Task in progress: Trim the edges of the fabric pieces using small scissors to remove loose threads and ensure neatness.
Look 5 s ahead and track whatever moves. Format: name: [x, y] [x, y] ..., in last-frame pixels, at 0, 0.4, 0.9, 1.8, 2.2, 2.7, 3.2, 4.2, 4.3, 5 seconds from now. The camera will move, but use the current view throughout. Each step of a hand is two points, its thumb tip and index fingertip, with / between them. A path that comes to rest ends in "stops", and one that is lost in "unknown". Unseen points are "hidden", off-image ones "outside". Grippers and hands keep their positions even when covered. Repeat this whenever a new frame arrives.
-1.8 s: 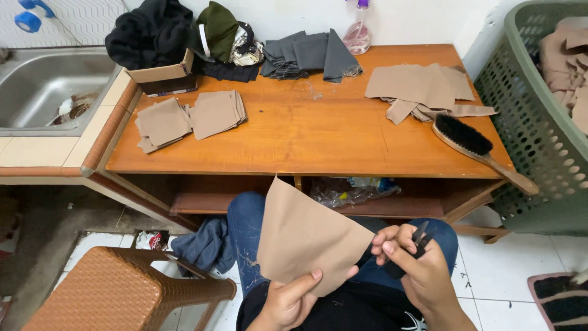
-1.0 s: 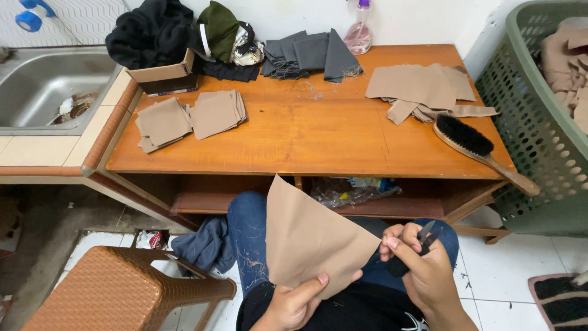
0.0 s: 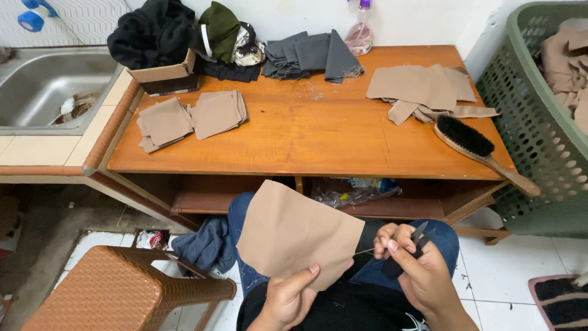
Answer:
tan fabric piece: [297, 235] [309, 235] [289, 232] [339, 245] [312, 239] [292, 249] [297, 250] [303, 251] stops
small black scissors: [412, 246] [407, 246] [432, 231] [381, 261] [400, 269] [359, 295] [363, 298] stops
left hand: [315, 267]/[310, 231] [322, 269]/[319, 236] [318, 263]/[313, 228] [336, 261]/[352, 251] [340, 252]/[350, 251] [337, 258]/[331, 235] [342, 263]/[334, 233] [344, 262]/[342, 239] [344, 262]/[345, 240] [345, 264]/[347, 241]
right hand: [389, 242]/[410, 255] [383, 240]/[403, 256] [402, 229]/[425, 236] [352, 264]/[376, 273] [364, 268]/[392, 279] [364, 271]/[344, 294] [361, 268]/[352, 299] [361, 268]/[359, 300] stops

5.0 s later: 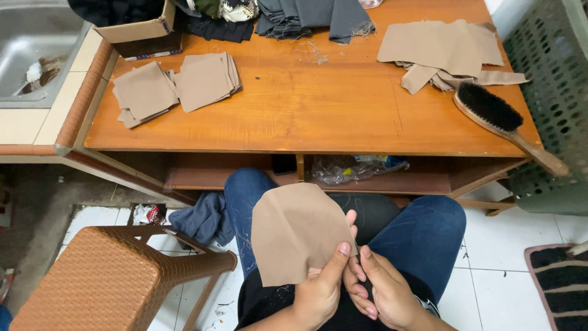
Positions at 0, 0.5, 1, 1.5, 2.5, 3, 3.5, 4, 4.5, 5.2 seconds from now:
tan fabric piece: [300, 233] [300, 231] [301, 226] [314, 224] [299, 224] [302, 224] [300, 226] [302, 226] [299, 227] [298, 228]
small black scissors: [366, 278] [365, 276] [366, 267] [367, 266] [372, 262] [366, 268] stops
left hand: [347, 245]/[349, 219] [349, 244]/[347, 217] [331, 241]/[320, 218] [335, 245]/[329, 222] [328, 242]/[324, 216] [344, 242]/[358, 267] [345, 242]/[358, 265] [348, 244]/[351, 216] stops
right hand: [363, 246]/[360, 278] [364, 245]/[361, 277] [366, 243]/[361, 276] [369, 240]/[362, 275] [386, 246]/[350, 250] [369, 248]/[349, 269] [371, 247]/[356, 270] [375, 247]/[360, 272] [373, 246]/[362, 274] [372, 243]/[364, 274]

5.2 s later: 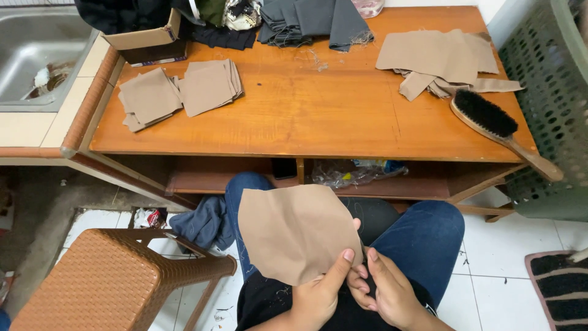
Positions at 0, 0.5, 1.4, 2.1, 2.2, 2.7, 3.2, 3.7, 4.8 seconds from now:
tan fabric piece: [299, 233] [304, 234] [302, 236] [302, 234] [305, 235] [307, 234] [307, 234] [307, 234] [319, 232]
left hand: [350, 251]/[352, 221] [349, 251]/[352, 224] [349, 249]/[351, 226] [349, 249]/[350, 225] [348, 250]/[350, 225] [350, 250]/[352, 224] [353, 252]/[353, 225] [352, 252]/[352, 225] [352, 255]/[355, 252]

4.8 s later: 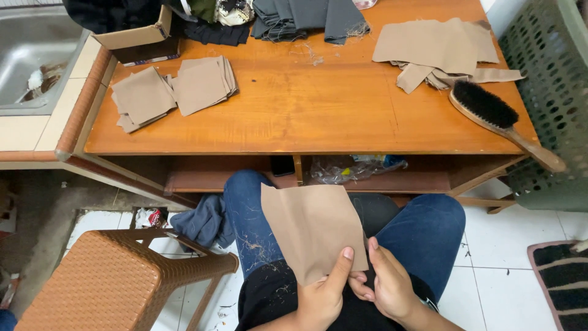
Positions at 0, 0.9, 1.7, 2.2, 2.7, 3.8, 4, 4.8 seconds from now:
left hand: [348, 252]/[352, 249] [350, 253]/[356, 259] [351, 254]/[357, 261] [351, 254]/[354, 258] [351, 254]/[355, 257] [355, 255]/[364, 275] stops
right hand: [372, 238]/[363, 279] [373, 236]/[360, 273] [372, 234]/[359, 270] [371, 235]/[354, 268] [370, 235]/[354, 268] [376, 233]/[359, 269] stops

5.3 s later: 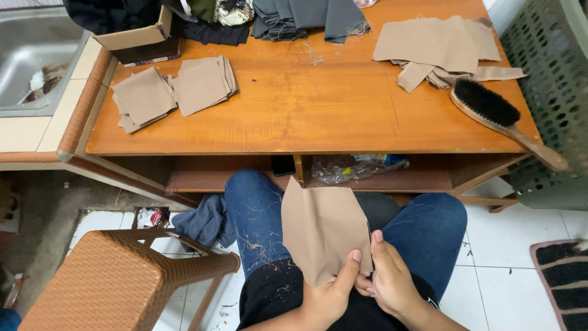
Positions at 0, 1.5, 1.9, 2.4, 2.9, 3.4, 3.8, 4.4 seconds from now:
tan fabric piece: [325, 231] [321, 227] [320, 227] [324, 235] [314, 273] [317, 276] [321, 272] [320, 266]
small black scissors: [372, 257] [372, 254] [375, 255] [389, 243] [363, 267] [363, 265] [358, 262] [354, 262]
left hand: [355, 256]/[364, 264] [333, 246]/[338, 230] [342, 246]/[353, 244] [267, 232]/[264, 221] [301, 271]/[295, 245] [301, 254]/[305, 272] [308, 240]/[306, 261] [320, 254]/[294, 261]
right hand: [375, 232]/[356, 265] [380, 232]/[365, 274] [379, 235]/[342, 245] [373, 235]/[378, 239] [349, 274]/[345, 266] [345, 267]/[354, 277] [343, 264]/[346, 270] [335, 268]/[342, 270]

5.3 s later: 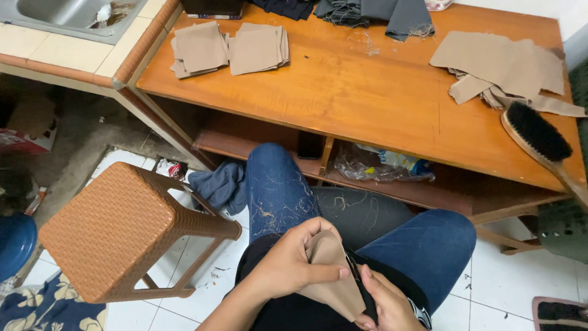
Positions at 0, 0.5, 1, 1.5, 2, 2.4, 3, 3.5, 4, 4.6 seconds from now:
left hand: [348, 271]/[336, 249] [352, 272]/[338, 246] [352, 272]/[338, 247] [353, 272]/[341, 244] [353, 272]/[343, 241] [352, 272]/[342, 241] [348, 263]/[340, 256] [344, 261]/[329, 271] [345, 264]/[329, 276] [345, 262]/[333, 272]
right hand: [363, 263]/[346, 266] [364, 263]/[346, 276] [362, 263]/[341, 280] [363, 262]/[345, 286] [362, 260]/[346, 287] [359, 261]/[338, 294] [359, 261]/[347, 296] [365, 265]/[345, 286] [363, 261]/[340, 278] [365, 260]/[349, 287]

